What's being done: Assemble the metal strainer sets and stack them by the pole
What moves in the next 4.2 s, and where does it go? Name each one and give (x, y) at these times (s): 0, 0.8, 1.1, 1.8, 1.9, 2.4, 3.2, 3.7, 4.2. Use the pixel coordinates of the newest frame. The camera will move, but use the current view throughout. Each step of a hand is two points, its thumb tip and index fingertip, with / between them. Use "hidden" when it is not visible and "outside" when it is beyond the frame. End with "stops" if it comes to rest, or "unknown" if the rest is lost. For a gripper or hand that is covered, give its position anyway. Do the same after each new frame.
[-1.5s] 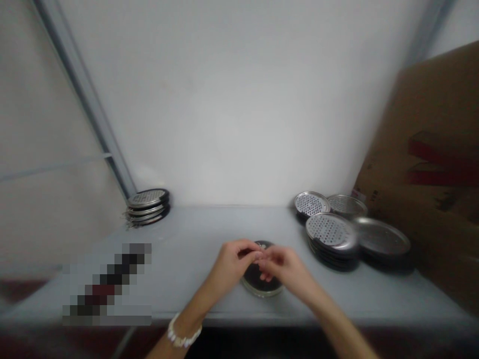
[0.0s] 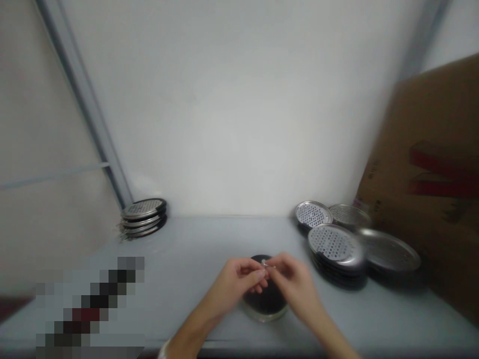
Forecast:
left hand: (271, 273)/(269, 280) (271, 271)/(268, 277) (270, 270)/(265, 276) (270, 266)/(267, 273) (271, 267)/(268, 273) (259, 279)/(264, 282) (258, 279)/(260, 281) stops
right hand: (264, 263)/(264, 270) (264, 261)/(264, 270) (262, 260)/(262, 269) (264, 259)/(265, 267) (265, 259)/(265, 266) (264, 267)/(262, 273) (268, 279)/(255, 270) (271, 277)/(258, 270) (271, 274)/(260, 269)

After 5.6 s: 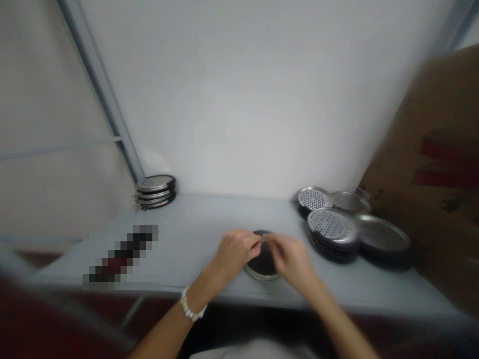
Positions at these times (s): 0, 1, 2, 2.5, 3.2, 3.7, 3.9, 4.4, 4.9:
right hand: (272, 243)/(261, 241) (267, 240)/(264, 248) (267, 239)/(266, 254) (267, 240)/(266, 257) (268, 240)/(268, 255) (266, 240)/(267, 258) (266, 239)/(267, 255) (265, 241)/(263, 255) (266, 238)/(263, 251)

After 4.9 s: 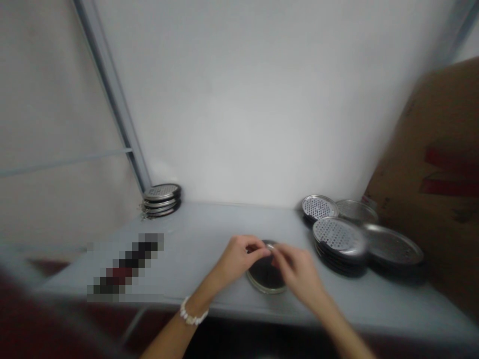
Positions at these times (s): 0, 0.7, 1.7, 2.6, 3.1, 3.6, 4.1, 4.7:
right hand: (272, 248)/(269, 262) (272, 251)/(272, 269) (273, 253)/(273, 266) (271, 255)/(274, 274) (273, 253)/(273, 269) (274, 251)/(274, 265) (272, 249)/(274, 268) (272, 253)/(273, 272)

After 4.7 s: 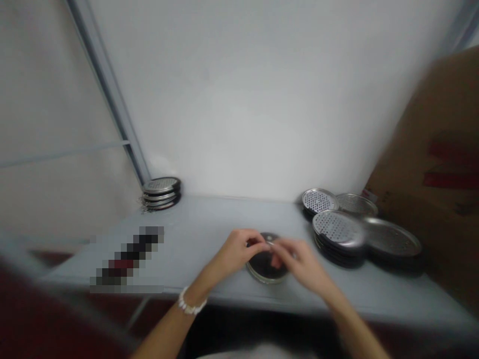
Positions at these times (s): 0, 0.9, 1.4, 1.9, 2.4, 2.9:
small metal fastener: (270, 244) (271, 245) (269, 248) (267, 247) (266, 253) (266, 263)
left hand: (269, 247)/(268, 252) (271, 250)/(271, 255) (272, 250)/(270, 253) (267, 249)/(269, 252) (268, 254)/(269, 257) (266, 266)/(266, 270)
right hand: (271, 245)/(272, 263) (272, 241)/(273, 261) (269, 252)/(267, 263) (267, 252)/(265, 250) (265, 254)/(266, 262) (274, 264)/(269, 275)

